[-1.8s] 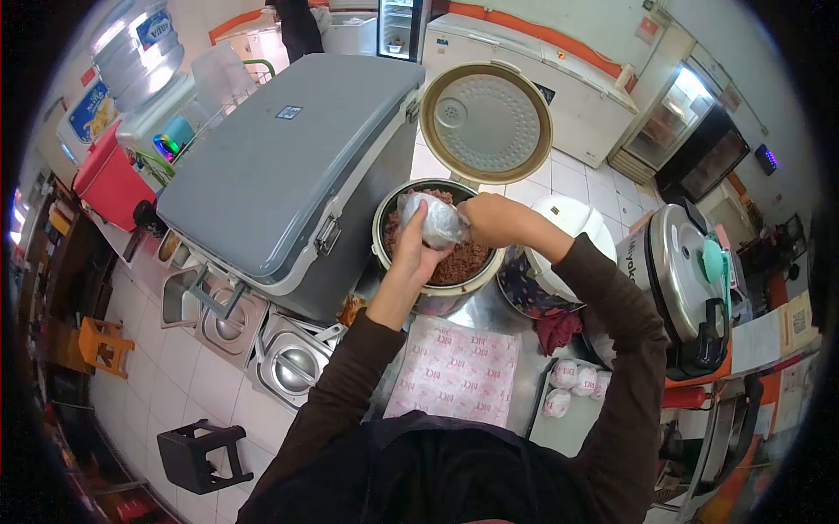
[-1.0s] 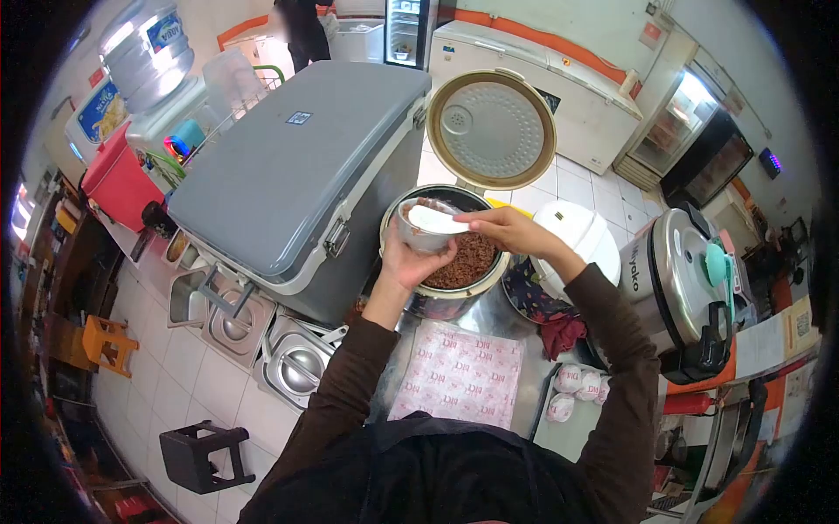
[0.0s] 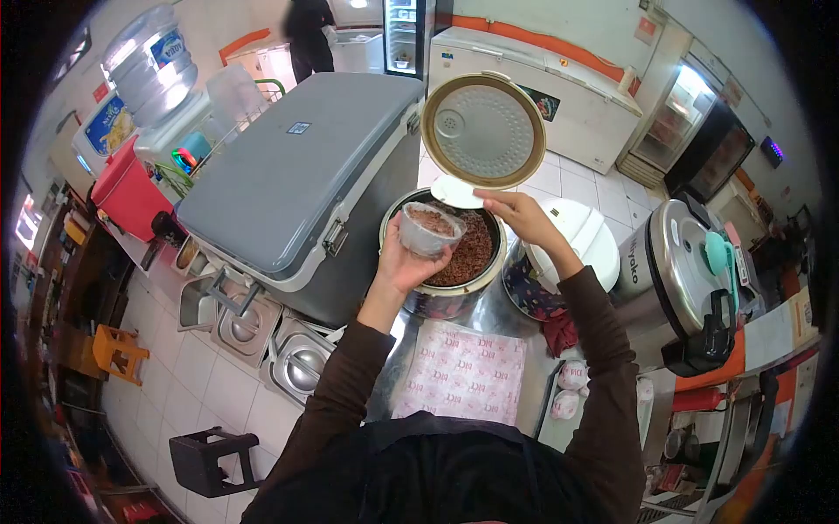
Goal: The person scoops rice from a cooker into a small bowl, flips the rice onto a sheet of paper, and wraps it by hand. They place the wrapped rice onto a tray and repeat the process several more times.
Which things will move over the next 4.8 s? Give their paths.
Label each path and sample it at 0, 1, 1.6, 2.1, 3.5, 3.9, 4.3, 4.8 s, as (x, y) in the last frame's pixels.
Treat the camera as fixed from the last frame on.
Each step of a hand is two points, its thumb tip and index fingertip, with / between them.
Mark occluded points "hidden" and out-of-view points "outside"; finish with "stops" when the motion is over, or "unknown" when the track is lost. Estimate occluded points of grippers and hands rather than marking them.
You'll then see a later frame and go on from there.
small plastic-lined white bowl: (429, 229) (487, 368) (455, 395) (473, 393) (537, 409) stops
white rice paddle: (461, 194) (469, 251) stops
pink-printed rice wrapping paper: (464, 375) (464, 375) (464, 375) (464, 375) (465, 399) stops
round portion of red rice: (430, 221) (484, 381) (469, 403) (460, 417) stops
left hand: (399, 210)/(436, 210) (453, 367)/(441, 336) unknown
right hand: (486, 202)/(478, 192) (509, 348)/(486, 336) (443, 409)/(459, 380) (462, 403)/(483, 372) (463, 436)/(466, 432) (464, 436)/(466, 431) (468, 435)/(470, 424) (482, 431)/(481, 429)

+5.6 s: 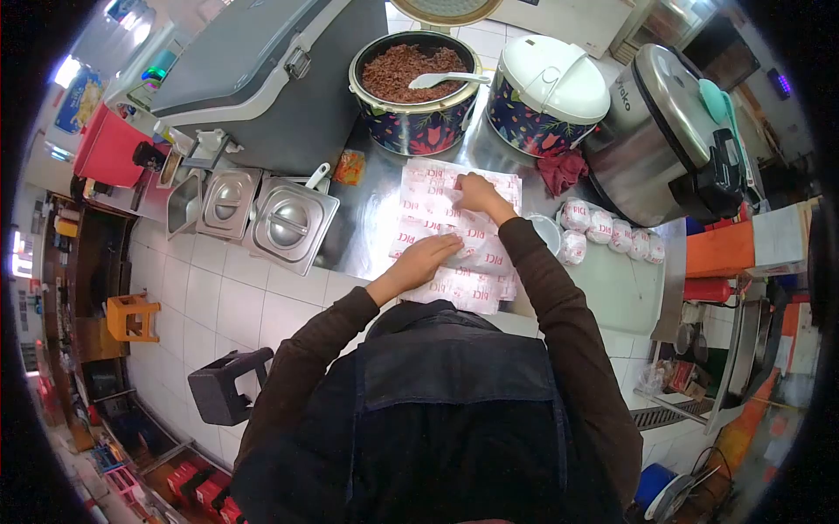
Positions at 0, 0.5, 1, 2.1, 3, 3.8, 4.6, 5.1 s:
small plastic-lined white bowl: (545, 236) (545, 236) (545, 236) (545, 236) (545, 236) (545, 236) (545, 236) (433, 189)
pink-printed rice wrapping paper: (456, 236) (451, 241) (452, 244) (447, 241) (446, 225) (590, 243) stops
left hand: (442, 259)/(461, 245) (441, 240)/(451, 227) (418, 259)/(427, 250) (429, 260)/(429, 245) (438, 221)/(438, 219) (455, 251)/(455, 210) (463, 243)/(462, 202) (403, 173)/(437, 170)
right hand: (458, 204)/(459, 186) (450, 253)/(452, 245) (483, 264)/(479, 257) (466, 255)/(470, 243) (451, 228)/(454, 225) (583, 239)/(584, 239) (543, 235)/(573, 206) (426, 182)/(419, 127)

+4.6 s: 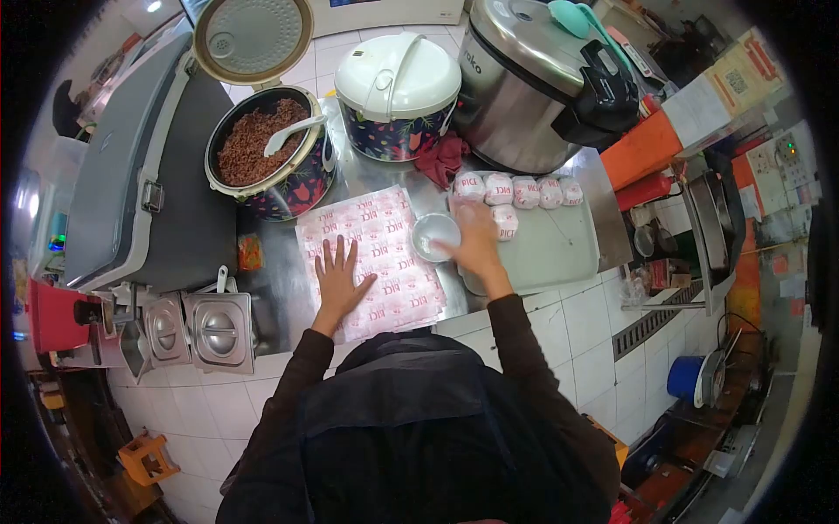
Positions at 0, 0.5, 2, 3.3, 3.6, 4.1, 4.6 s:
small plastic-lined white bowl: (435, 237) (314, 254) (252, 224) (227, 140) (232, 128) (227, 135) (230, 136)
white rice paddle: (288, 132) (288, 132) (251, 136) (252, 95) (253, 103) (234, 85) (230, 91)
left hand: (374, 278)/(354, 241) (279, 254)/(311, 231) (221, 245)/(246, 216) (213, 134)/(217, 138) (215, 119)/(233, 114) (200, 137)/(228, 121) (205, 137)/(228, 127)
right hand: (441, 238)/(459, 197) (297, 258)/(266, 212) (262, 125)/(262, 122) (256, 90)/(255, 97) (268, 106)/(256, 106) (264, 75)/(252, 79) (259, 82)/(252, 87)

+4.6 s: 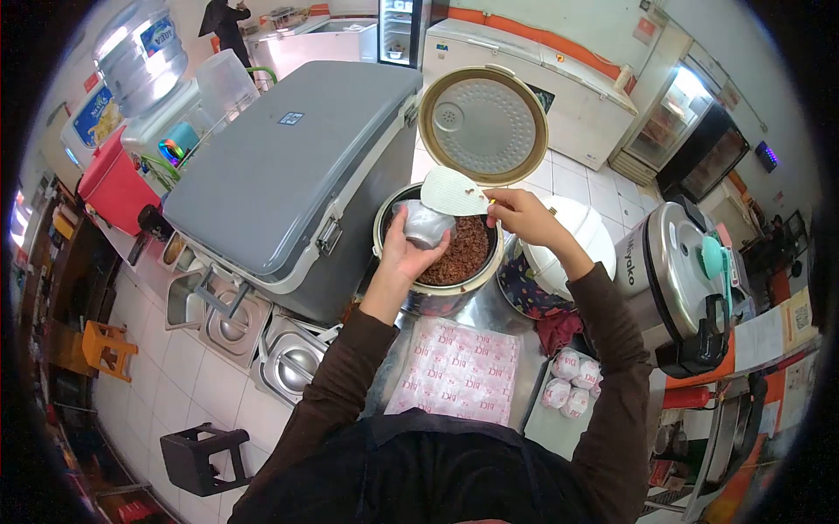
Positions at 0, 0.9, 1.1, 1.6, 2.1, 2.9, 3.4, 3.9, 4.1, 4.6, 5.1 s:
small plastic-lined white bowl: (425, 224) (422, 238) (399, 233) (382, 253) (415, 236) (430, 233) (394, 250) (400, 335) (401, 362) (393, 402) (414, 405)
white rice paddle: (460, 194) (445, 228) (473, 227) (427, 249) (447, 218) (431, 223) (457, 253) (443, 262) stops
round portion of red rice: hidden (421, 238) (398, 230) (384, 245) hidden hidden (394, 242) (397, 327) (396, 356) (389, 399) (410, 401)
left hand: (401, 206)/(423, 209) (391, 221)/(432, 219) (362, 220)/(401, 213) (346, 236)/(381, 233) (389, 215)/(411, 215) (400, 218)/(437, 211) (355, 236)/(393, 224) (353, 316)/(398, 298) (356, 344)/(406, 327) (371, 391)/(407, 383) (391, 391)/(421, 385)
right hand: (493, 209)/(479, 204) (470, 222)/(467, 228) (487, 227)/(495, 223) (432, 256)/(436, 243) (462, 233)/(464, 213) (454, 227)/(445, 226) (466, 232)/(473, 230) (497, 248)/(506, 244) (560, 323)/(565, 319) (454, 408)/(487, 382) (452, 397)/(454, 380)

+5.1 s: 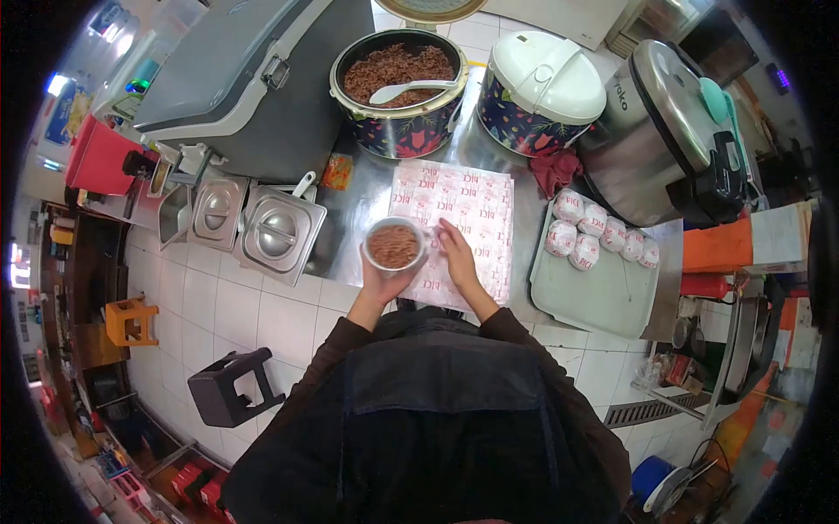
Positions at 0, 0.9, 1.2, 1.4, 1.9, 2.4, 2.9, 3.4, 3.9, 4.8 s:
small plastic-lined white bowl: (395, 246) (438, 235) (445, 231) (484, 207) (344, 221) stops
round portion of red rice: (393, 246) (424, 242) (435, 240) (442, 239) stops
left hand: (371, 236)/(404, 227) (426, 276)/(410, 224) (429, 289)/(418, 243) (417, 305)/(423, 288) (419, 288)/(415, 284) (420, 278)/(414, 271) (411, 262)/(417, 258) (407, 265)/(418, 242) (444, 292)/(453, 259) (443, 290)/(453, 260)
right hand: (438, 237)/(442, 222) (430, 256)/(436, 223) (440, 240)/(450, 208) (501, 202)/(489, 185) (344, 212)/(354, 212) (457, 275)/(462, 272) (468, 275)/(466, 265) (476, 257)/(477, 259) (448, 207)/(452, 190) (449, 202)/(447, 186)

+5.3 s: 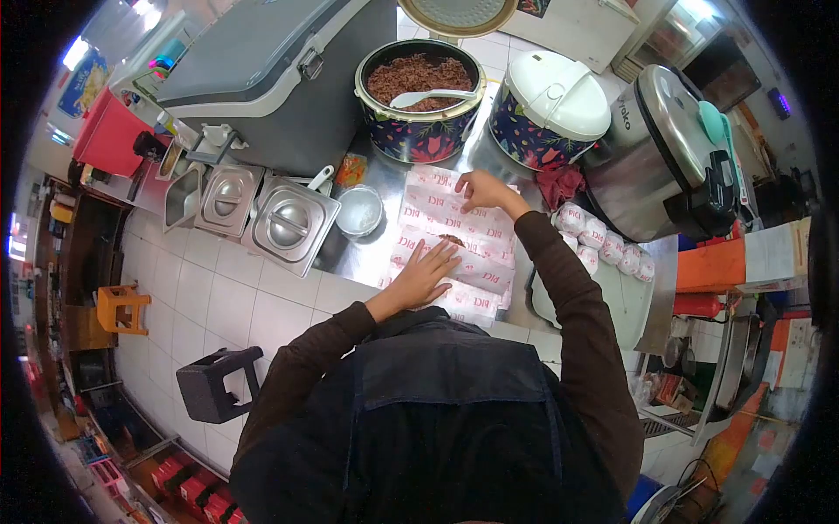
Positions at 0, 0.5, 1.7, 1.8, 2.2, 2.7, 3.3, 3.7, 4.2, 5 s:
pink-printed rice wrapping paper: (455, 240) (455, 240) (453, 246) (450, 252) (450, 256) (452, 252) (449, 245) (450, 252) (448, 240) (434, 226)
left hand: (448, 287)/(459, 258) (446, 280)/(458, 257) (431, 256)/(423, 253) (438, 267)/(440, 262) (431, 267)/(437, 263) (422, 272)/(428, 255) (426, 238)/(431, 222) (422, 253)/(424, 252) (435, 249)/(427, 247) (427, 233)/(419, 222)
right hand: (463, 207)/(459, 192) (465, 207)/(456, 197) (458, 255)/(454, 245) (459, 252)/(454, 243) (456, 276)/(451, 264) (479, 269)/(476, 260) (478, 238)/(477, 232) (473, 263)/(471, 256) (465, 240)/(468, 246) (445, 231)/(445, 222)

